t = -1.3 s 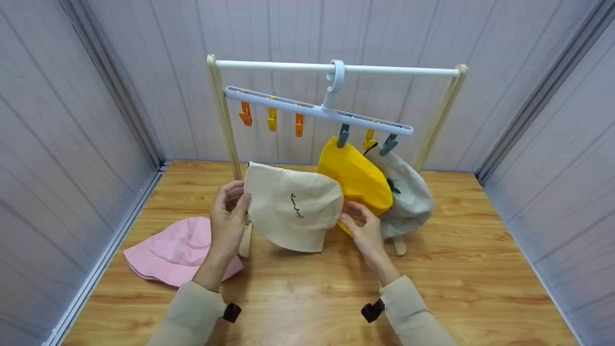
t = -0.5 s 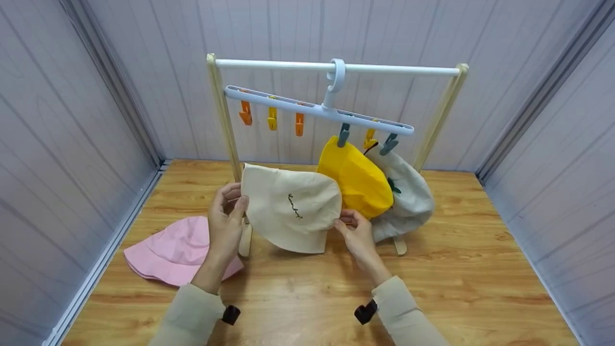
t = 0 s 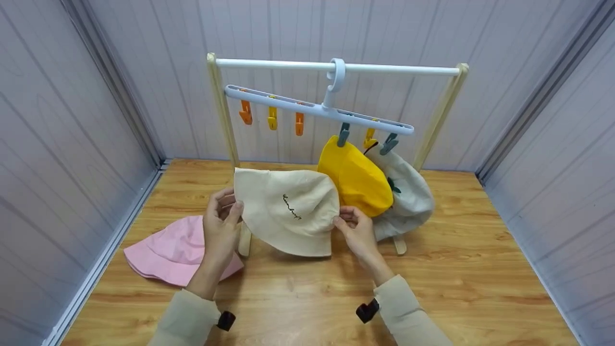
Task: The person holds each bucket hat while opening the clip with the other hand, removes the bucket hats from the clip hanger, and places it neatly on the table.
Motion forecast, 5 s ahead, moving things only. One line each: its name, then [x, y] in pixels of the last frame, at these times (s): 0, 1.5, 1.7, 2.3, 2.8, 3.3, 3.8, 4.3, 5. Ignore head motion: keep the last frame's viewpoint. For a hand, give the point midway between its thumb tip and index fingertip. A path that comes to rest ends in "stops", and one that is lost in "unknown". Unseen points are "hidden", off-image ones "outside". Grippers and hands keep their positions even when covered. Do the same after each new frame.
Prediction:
cream bucket hat with black lettering: [288, 210] [278, 229] [278, 233] [275, 239] [275, 244] stops
left hand: [235, 194] [219, 231] [219, 238] [220, 246] [220, 251] [221, 253] [221, 256] stops
right hand: [332, 211] [314, 209] [312, 210] [307, 212] stops

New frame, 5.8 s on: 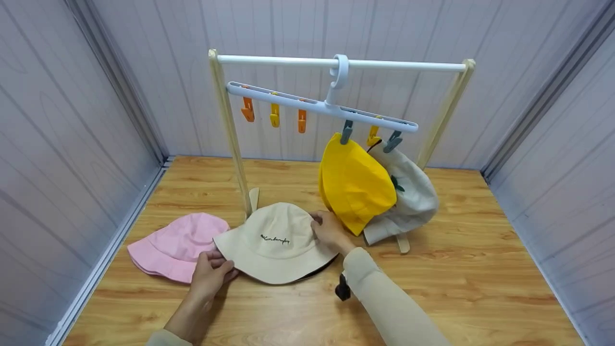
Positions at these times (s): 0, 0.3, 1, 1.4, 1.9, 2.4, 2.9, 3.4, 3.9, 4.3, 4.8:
cream bucket hat with black lettering: [277, 244] [276, 244] [277, 244] [290, 246] stops
left hand: [224, 257] [224, 256] [220, 253] [226, 238] [254, 200] [295, 172] [314, 157] [323, 150] [325, 150] stops
right hand: [307, 216] [306, 216] [311, 215] [326, 196] [347, 172] [361, 160] [362, 158] [364, 158] [364, 155] [356, 142] [350, 135]

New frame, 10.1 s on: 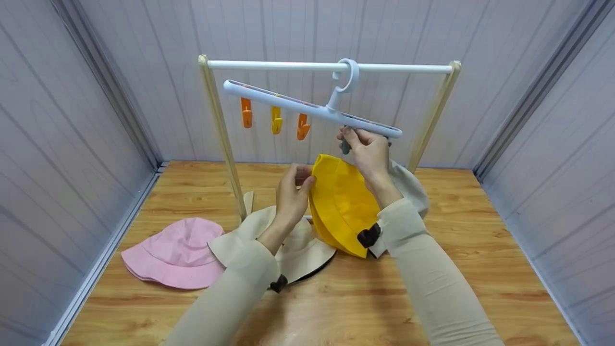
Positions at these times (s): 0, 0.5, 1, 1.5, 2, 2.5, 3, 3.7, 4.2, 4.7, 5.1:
left hand: [311, 173] [310, 173] [310, 174] [309, 174] [309, 175] [309, 176] [306, 176] [301, 175] stops
right hand: [339, 129] [339, 129] [339, 130] [340, 130] [343, 131] [351, 138] [375, 149] [396, 174] [390, 195] [379, 207] [372, 209]

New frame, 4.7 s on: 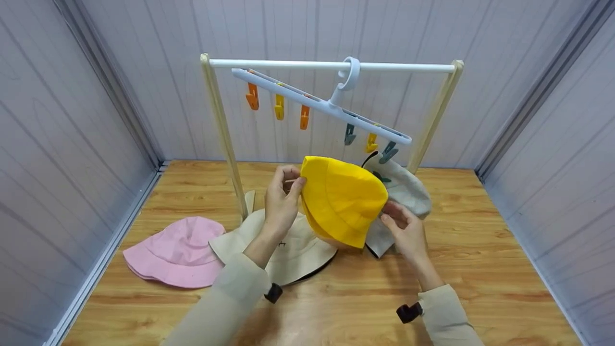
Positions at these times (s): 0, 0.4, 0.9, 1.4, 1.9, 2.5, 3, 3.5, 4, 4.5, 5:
yellow bucket hat: [342, 201] [341, 203] [345, 207] [350, 216] [356, 226] [363, 239] [365, 252] [367, 257] [368, 254] [367, 247] [367, 247]
left hand: [300, 174] [299, 176] [298, 180] [299, 193] [299, 207] [303, 221] [305, 237] [307, 246] [310, 249] [315, 255] [316, 256]
right hand: [380, 206] [373, 209] [379, 212] [390, 214] [396, 217] [400, 223] [398, 231] [395, 235] [391, 230] [391, 220] [392, 218]

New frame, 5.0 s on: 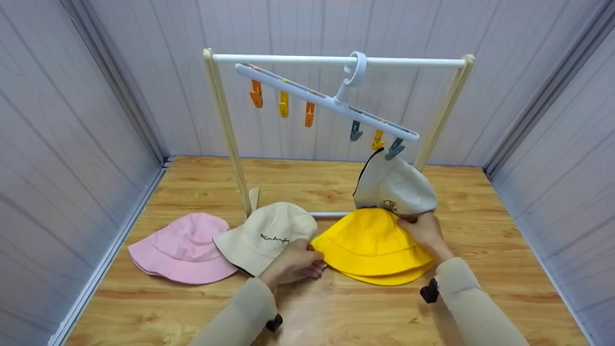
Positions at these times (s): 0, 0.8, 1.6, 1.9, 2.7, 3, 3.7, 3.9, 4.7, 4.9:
left hand: [320, 254] [312, 258] [315, 211] [326, 192] [353, 170] [357, 169] [364, 171] stops
right hand: [397, 216] [400, 219] [429, 187] [428, 171] [427, 151] [421, 150] [413, 154] [411, 155] [398, 145] [399, 142]

